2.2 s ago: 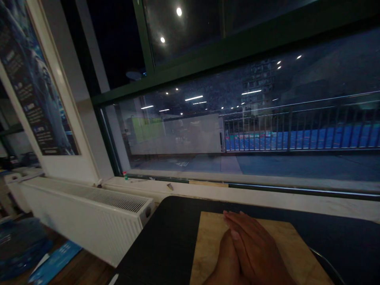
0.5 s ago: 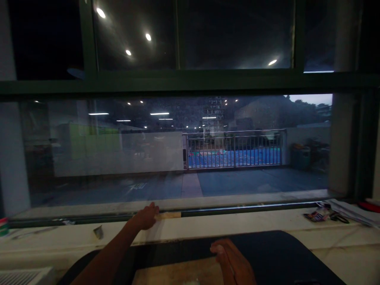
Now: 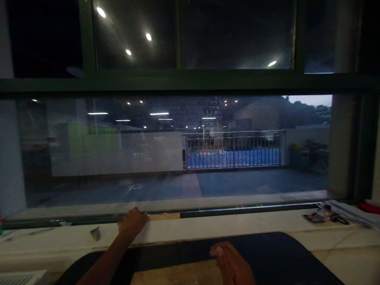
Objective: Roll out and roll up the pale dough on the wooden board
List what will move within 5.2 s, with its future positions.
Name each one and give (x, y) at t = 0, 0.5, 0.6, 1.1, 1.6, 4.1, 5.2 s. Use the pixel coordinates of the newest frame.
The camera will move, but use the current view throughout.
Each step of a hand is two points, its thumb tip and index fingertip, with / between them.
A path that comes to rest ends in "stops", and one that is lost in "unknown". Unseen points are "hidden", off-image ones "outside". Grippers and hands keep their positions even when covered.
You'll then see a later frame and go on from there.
wooden rolling pin: (160, 216) (165, 214) (166, 213) (202, 254) outside (189, 279) hidden

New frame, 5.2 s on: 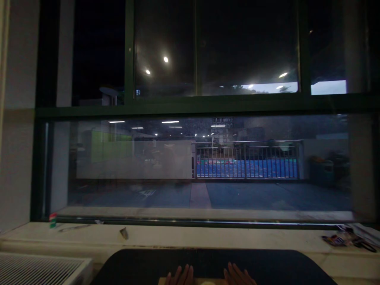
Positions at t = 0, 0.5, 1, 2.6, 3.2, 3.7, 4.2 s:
wooden rolling pin: hidden outside outside (206, 274) (207, 279) outside outside

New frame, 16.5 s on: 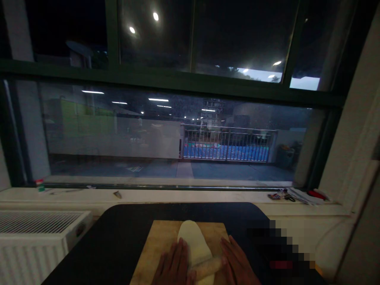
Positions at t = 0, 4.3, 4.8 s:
wooden rolling pin: (207, 268) (197, 239) (206, 249)
pale dough: (197, 253) (193, 234) (195, 237)
right hand: (223, 259)/(218, 241) (203, 221)/(197, 217) (215, 245)/(210, 233)

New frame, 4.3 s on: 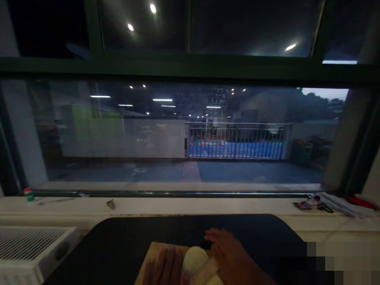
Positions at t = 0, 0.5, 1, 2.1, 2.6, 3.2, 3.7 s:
wooden rolling pin: (205, 273) outside outside outside outside (191, 275) (196, 276)
pale dough: (199, 265) (202, 275) (208, 278) outside (202, 284) (194, 281) (194, 265)
wooden board: (184, 269) (184, 269) (184, 269) (184, 269) (185, 274) (187, 279) (184, 266)
right hand: (212, 247)/(204, 239) outside/(222, 269) (232, 276)/(220, 258) (227, 278)/(219, 260) unknown

